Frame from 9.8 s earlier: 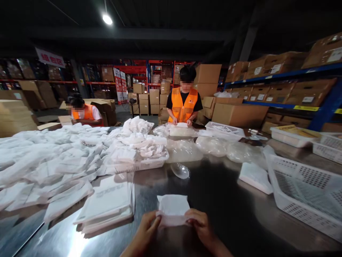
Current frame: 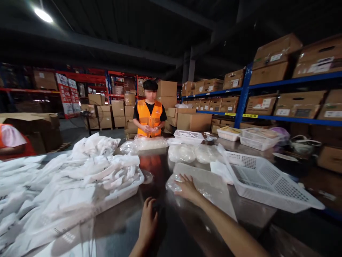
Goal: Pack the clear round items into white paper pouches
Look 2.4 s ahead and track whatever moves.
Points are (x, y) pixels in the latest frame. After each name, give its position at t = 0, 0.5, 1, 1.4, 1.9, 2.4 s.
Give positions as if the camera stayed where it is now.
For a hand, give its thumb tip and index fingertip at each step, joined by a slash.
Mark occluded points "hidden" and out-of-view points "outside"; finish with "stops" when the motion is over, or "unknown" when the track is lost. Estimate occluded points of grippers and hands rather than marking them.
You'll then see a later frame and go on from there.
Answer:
large plastic bag of clear round items: (200, 188) (198, 192) (199, 194) (204, 201) (201, 201) (200, 197)
left hand: (156, 210)/(157, 200) (171, 206)/(171, 193) (170, 195)/(168, 199) (174, 207)/(174, 207) (181, 211)/(180, 217) (180, 210)/(179, 222)
right hand: (177, 195)/(174, 182) (218, 211)/(214, 199) (212, 202)/(206, 202) (224, 194)/(219, 187) (203, 197)/(195, 188) (193, 209)/(191, 214)

